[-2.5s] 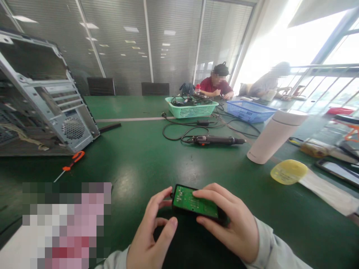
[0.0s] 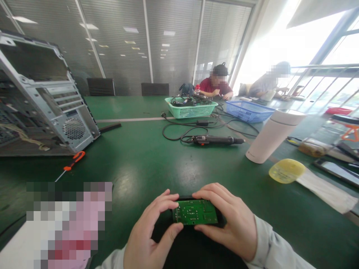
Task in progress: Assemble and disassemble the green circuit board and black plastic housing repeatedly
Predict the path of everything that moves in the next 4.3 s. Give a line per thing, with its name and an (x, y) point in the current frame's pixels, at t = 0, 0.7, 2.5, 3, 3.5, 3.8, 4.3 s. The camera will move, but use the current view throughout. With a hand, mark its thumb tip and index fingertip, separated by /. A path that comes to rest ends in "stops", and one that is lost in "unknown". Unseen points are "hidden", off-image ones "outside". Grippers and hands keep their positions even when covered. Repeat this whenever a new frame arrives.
green circuit board with display: (196, 212) (192, 228) (165, 205) (167, 206) (166, 199) (174, 200) (181, 226)
black plastic housing: (196, 211) (188, 208) (222, 183) (257, 192) (291, 201) (310, 210) (310, 210)
left hand: (173, 220)/(177, 208) (176, 225)/(185, 212) (151, 202)/(161, 200) (153, 199)/(164, 202) (153, 200)/(157, 196) (165, 203)/(167, 193) (180, 233)/(182, 215)
right hand: (197, 222)/(192, 200) (191, 240)/(184, 211) (229, 184)/(221, 170) unknown

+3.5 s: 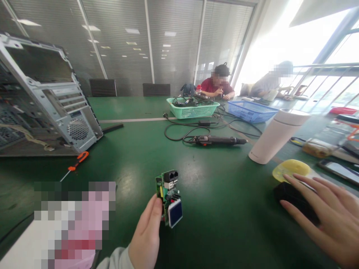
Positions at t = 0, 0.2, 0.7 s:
green circuit board with display: (169, 199) (178, 200) (185, 227)
black plastic housing: (296, 203) (319, 211) (319, 211)
left hand: (156, 200)/(160, 196) (169, 203)/(171, 193) (185, 233)/(186, 216)
right hand: (283, 200)/(281, 178) (246, 199)/(241, 170) (192, 239)/(181, 207)

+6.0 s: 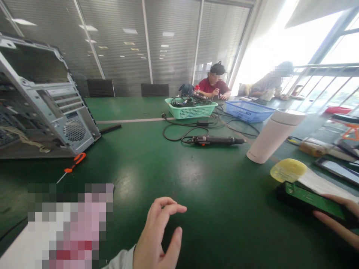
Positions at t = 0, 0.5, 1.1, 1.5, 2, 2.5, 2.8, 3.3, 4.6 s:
green circuit board with display: (284, 197) (254, 198) (190, 210) (190, 209) (193, 207) (211, 196) (206, 201) (196, 211) (197, 231)
black plastic housing: (284, 201) (254, 200) (190, 211) (191, 210) (193, 217) (212, 199) (205, 196) (196, 211) (191, 208)
left hand: (172, 225)/(185, 213) (172, 225)/(179, 201) (175, 221)/(174, 196) (176, 220)/(172, 193) (171, 217)/(170, 193) (160, 208)/(171, 197) (166, 211)/(172, 195) (175, 217)/(177, 203) (185, 232)/(189, 217)

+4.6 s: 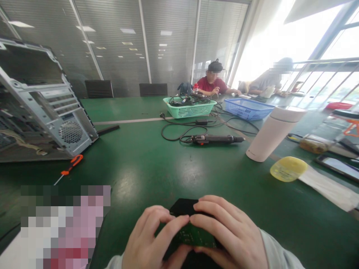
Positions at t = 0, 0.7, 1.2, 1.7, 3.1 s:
green circuit board with display: (194, 235) (154, 194) (159, 207) (160, 207) (163, 207)
black plastic housing: (188, 210) (201, 201) (204, 199) (212, 211) (292, 204)
left hand: (182, 234)/(186, 219) (144, 199)/(147, 196) (154, 195)/(161, 199) (155, 195)/(162, 199) (154, 198)/(162, 201)
right hand: (199, 251)/(189, 218) (202, 212)/(201, 185) (204, 202)/(203, 190) (211, 189)/(192, 224) (278, 202)/(273, 179)

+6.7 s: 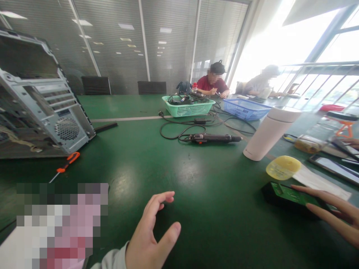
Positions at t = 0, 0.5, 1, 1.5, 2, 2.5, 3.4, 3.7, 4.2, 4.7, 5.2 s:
green circuit board with display: (297, 197) (290, 198) (283, 199) (183, 202) (182, 211) (192, 208) (190, 193) (189, 201) (192, 210) stops
black plastic housing: (294, 202) (290, 201) (285, 201) (183, 207) (183, 212) (193, 208) (190, 204) (190, 203) (193, 210) stops
left hand: (170, 220)/(172, 197) (170, 220)/(172, 198) (168, 217)/(171, 197) (169, 212)/(171, 196) (170, 214)/(170, 196) (170, 217)/(177, 217) (160, 213)/(161, 186) (168, 212)/(170, 195) (170, 216)/(174, 204) (169, 218)/(173, 205) (168, 221)/(171, 206)

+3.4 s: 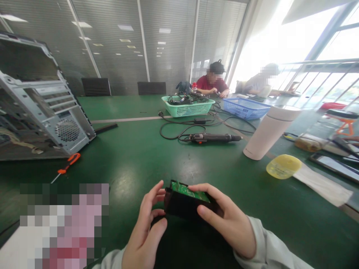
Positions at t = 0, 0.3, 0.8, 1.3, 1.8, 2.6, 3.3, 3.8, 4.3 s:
green circuit board with display: (190, 193) (189, 201) (192, 209) (191, 210) (191, 210) (188, 226) (175, 208) (163, 209) (163, 204)
black plastic housing: (190, 203) (190, 203) (193, 209) (192, 210) (194, 211) (185, 208) (202, 202) (203, 194) (207, 197)
left hand: (160, 213)/(161, 186) (168, 211)/(170, 195) (170, 216)/(174, 204) (169, 218)/(172, 204) (168, 221)/(170, 206) (177, 227)/(179, 210) (162, 219)/(161, 200) (152, 204)/(166, 205) (155, 205)/(167, 201)
right hand: (195, 206)/(188, 192) (197, 211)/(187, 189) (197, 220)/(189, 194) (193, 222)/(191, 199) (194, 219)/(195, 199) (191, 240)/(184, 213) (196, 213)/(191, 185) (204, 187)/(202, 180) (203, 187)/(190, 203)

